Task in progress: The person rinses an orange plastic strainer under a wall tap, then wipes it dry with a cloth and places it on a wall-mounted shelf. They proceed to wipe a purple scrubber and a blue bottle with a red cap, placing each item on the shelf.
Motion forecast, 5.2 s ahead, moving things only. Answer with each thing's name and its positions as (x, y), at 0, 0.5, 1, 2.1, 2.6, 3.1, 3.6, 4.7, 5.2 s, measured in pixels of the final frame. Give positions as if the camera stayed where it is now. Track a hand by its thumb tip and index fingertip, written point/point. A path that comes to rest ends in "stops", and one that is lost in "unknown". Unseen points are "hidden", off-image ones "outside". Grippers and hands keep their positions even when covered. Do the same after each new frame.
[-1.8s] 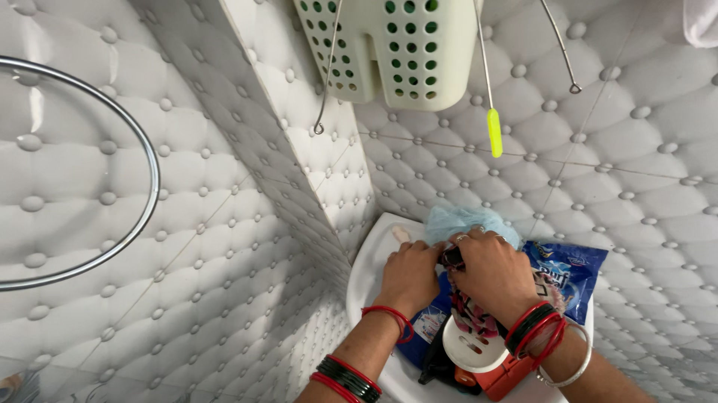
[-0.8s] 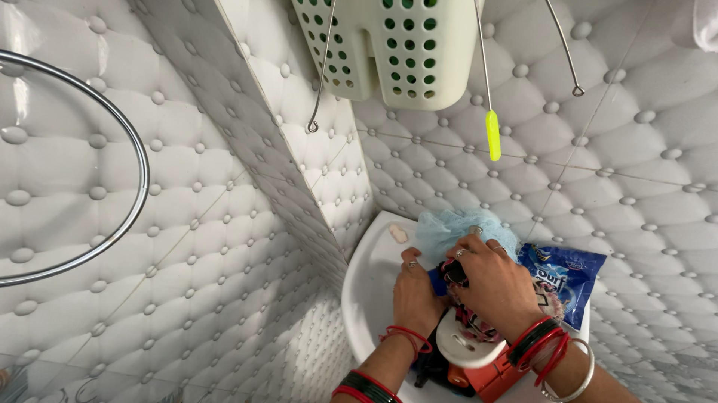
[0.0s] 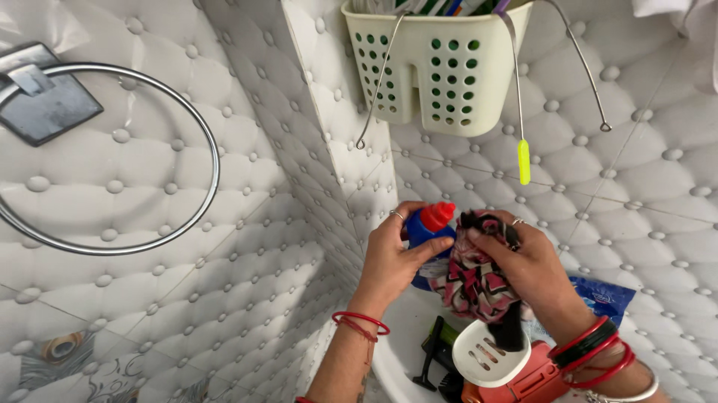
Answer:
blue bottle with red cap: (427, 250) (410, 273) (404, 289) (441, 310) (437, 291) (443, 280) (448, 271) (438, 264) (434, 249)
pink and black patterned cloth: (480, 278) (447, 292) (444, 290) (480, 284) (487, 293) (479, 291) (482, 276) (479, 270) (468, 276)
left hand: (449, 242)/(430, 213) (424, 210)/(423, 208) (409, 205)/(408, 216) (443, 244)/(447, 244) (418, 222)/(439, 238) (475, 234)/(461, 214) (452, 232)/(447, 213) (470, 235)/(464, 209) (456, 217)/(444, 200)
right hand: (472, 237)/(467, 224) (451, 243)/(452, 223) (446, 232)/(435, 230) (483, 226)/(468, 227) (488, 232)/(466, 234) (480, 217)/(464, 208) (491, 212)/(475, 210) (490, 214)/(494, 195) (471, 222)/(461, 224)

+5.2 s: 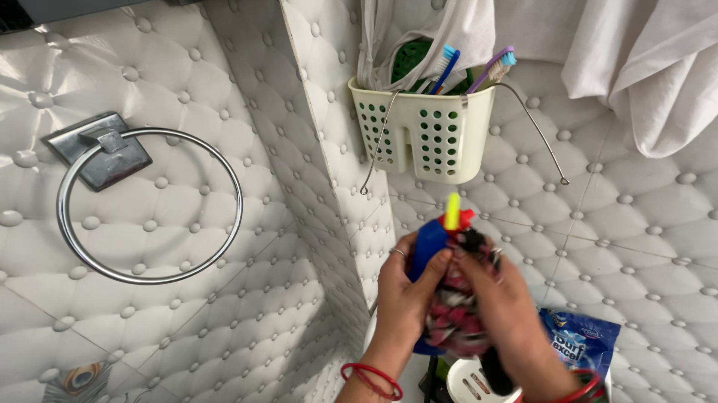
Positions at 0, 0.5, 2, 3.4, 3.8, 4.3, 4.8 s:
blue bottle with red cap: (430, 278) (411, 256) (437, 268) (405, 266) (389, 255) (386, 251) (408, 269)
pink and black patterned cloth: (460, 305) (446, 336) (459, 292) (432, 316) (417, 320) (421, 301) (459, 329)
left hand: (448, 251)/(438, 238) (396, 218)/(400, 216) (439, 234)/(443, 223) (425, 241)/(408, 235) (402, 237)/(401, 244) (378, 217)/(389, 223) (381, 220)/(406, 217)
right hand: (461, 257)/(453, 259) (453, 276)/(431, 283) (473, 236)/(451, 239) (434, 257)/(436, 249) (417, 279)/(424, 268) (419, 279)/(431, 263) (469, 268)/(440, 261)

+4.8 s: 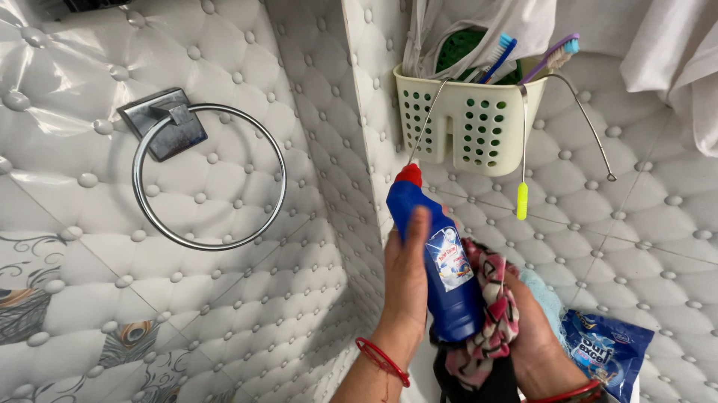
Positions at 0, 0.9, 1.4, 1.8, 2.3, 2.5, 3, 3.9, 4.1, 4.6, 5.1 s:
blue bottle with red cap: (442, 260) (406, 231) (392, 235) (437, 246) (440, 271) (447, 257) (447, 256) (439, 234) (423, 260) (422, 273) (420, 286)
pink and black patterned cloth: (485, 325) (455, 331) (453, 333) (478, 273) (477, 289) (467, 291) (466, 295) (445, 256) (454, 278) (462, 274) (472, 286)
left hand: (419, 209)/(440, 209) (424, 212)/(421, 205) (410, 220)/(390, 208) (456, 240)/(437, 215) (437, 236)/(443, 230) (423, 226)/(417, 219) (445, 236)/(450, 236) (449, 272)/(432, 250) (444, 257)/(418, 222) (451, 258)/(434, 230) (445, 261)/(434, 248)
right hand: (498, 264)/(467, 256) (488, 294)/(465, 282) (473, 297)/(460, 286) (488, 236)/(476, 227) (494, 240)/(470, 237) (489, 249)/(464, 245) (478, 256)/(467, 246) (434, 258)/(446, 220) (456, 255)/(468, 237) (469, 222)/(452, 207) (470, 212)/(437, 212)

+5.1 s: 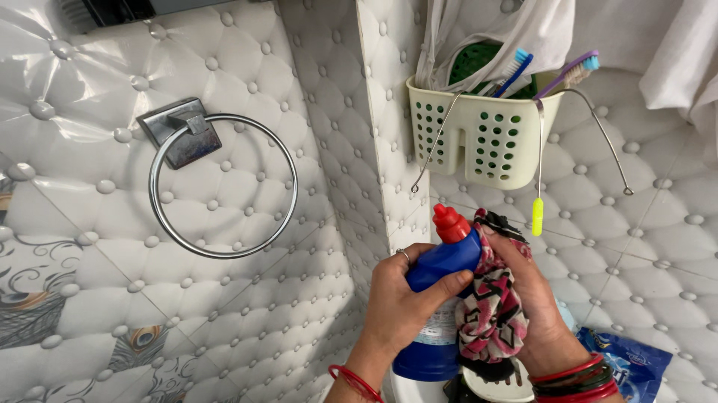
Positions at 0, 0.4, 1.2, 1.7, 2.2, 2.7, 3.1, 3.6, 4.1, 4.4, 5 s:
blue bottle with red cap: (438, 302) (453, 275) (435, 335) (430, 342) (425, 299) (397, 248) (420, 216) (426, 136) (358, 61) outside hidden
pink and black patterned cloth: (491, 305) (478, 295) (513, 324) (520, 337) (441, 331) (455, 338) (476, 316) (435, 296) (397, 231) (332, 143) outside
left hand: (465, 278)/(452, 263) (462, 256)/(453, 245) (477, 311)/(478, 303) (444, 329)/(476, 314) (425, 251)/(437, 256) (380, 211)/(366, 193) (457, 206)/(402, 164) (484, 131)/(394, 99) (365, 118)/outside (271, 19)/outside unknown
right hand: (491, 229)/(456, 227) (491, 239)/(481, 229) (492, 234)/(473, 245) (496, 245)/(476, 263) (436, 270)/(441, 235) (471, 262)/(432, 268) (496, 250)/(460, 239) (425, 237)/(440, 187) (373, 143)/(384, 112) (294, 19)/outside outside

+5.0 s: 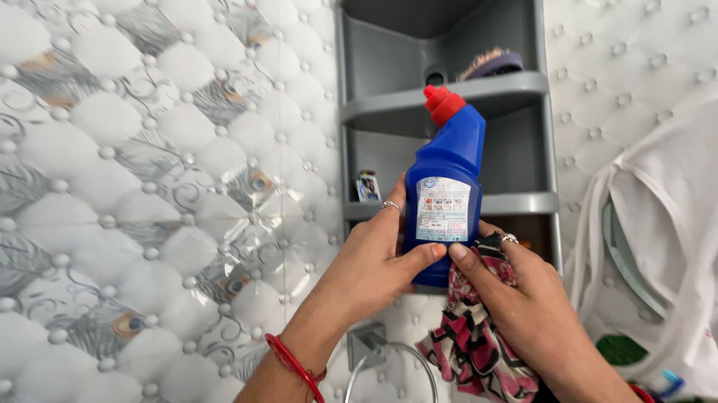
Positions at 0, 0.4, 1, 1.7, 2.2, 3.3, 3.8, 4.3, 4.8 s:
blue bottle with red cap: (444, 193) (415, 87) (410, 33) outside (399, 7) (400, 13) (403, 12) (405, 10) outside
pink and black patterned cloth: (480, 334) (455, 231) (449, 147) (456, 70) (448, 69) (458, 52) (443, 64) (450, 78) (492, 84)
left hand: (437, 251)/(402, 171) (416, 143)/(369, 74) (413, 70)/(391, 44) outside/(394, 16) (400, 19)/(374, 10) (408, 63)/(404, 47) (402, 69)/(398, 62) (385, 52)/(378, 50) (377, 3)/(372, 37)
right hand: (454, 247)/(463, 227) (432, 144)/(465, 102) (419, 74)/(446, 44) (419, 5)/(422, 19) (412, 23)/(418, 18) (413, 32)/(435, 33) (394, 44)/(412, 56) (402, 41)/(416, 37) (435, 63)/(426, 7)

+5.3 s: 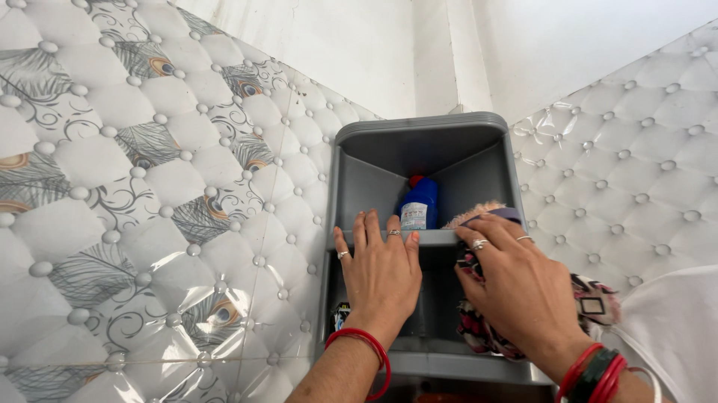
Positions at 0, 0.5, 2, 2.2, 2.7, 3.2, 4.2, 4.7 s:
blue bottle with red cap: (417, 208) (417, 208) (440, 221) (416, 206) (417, 200) (414, 205) (413, 191) (414, 190)
pink and black patterned cloth: (510, 311) (529, 322) (523, 315) (511, 277) (485, 238) (476, 229) (513, 238) (514, 239)
left hand: (413, 235)/(391, 221) (415, 252)/(392, 240) (438, 233)/(418, 232) (413, 202)/(400, 212) (412, 197)/(400, 210) (397, 203)/(404, 184) (445, 218)/(428, 219) (458, 201)/(439, 222)
right hand: (459, 268)/(459, 228) (478, 276)/(475, 236) (477, 262)/(470, 237) (462, 226)/(458, 207) (437, 199)/(421, 184) (430, 214)/(414, 191) (462, 225)/(488, 220) (471, 221)/(497, 214)

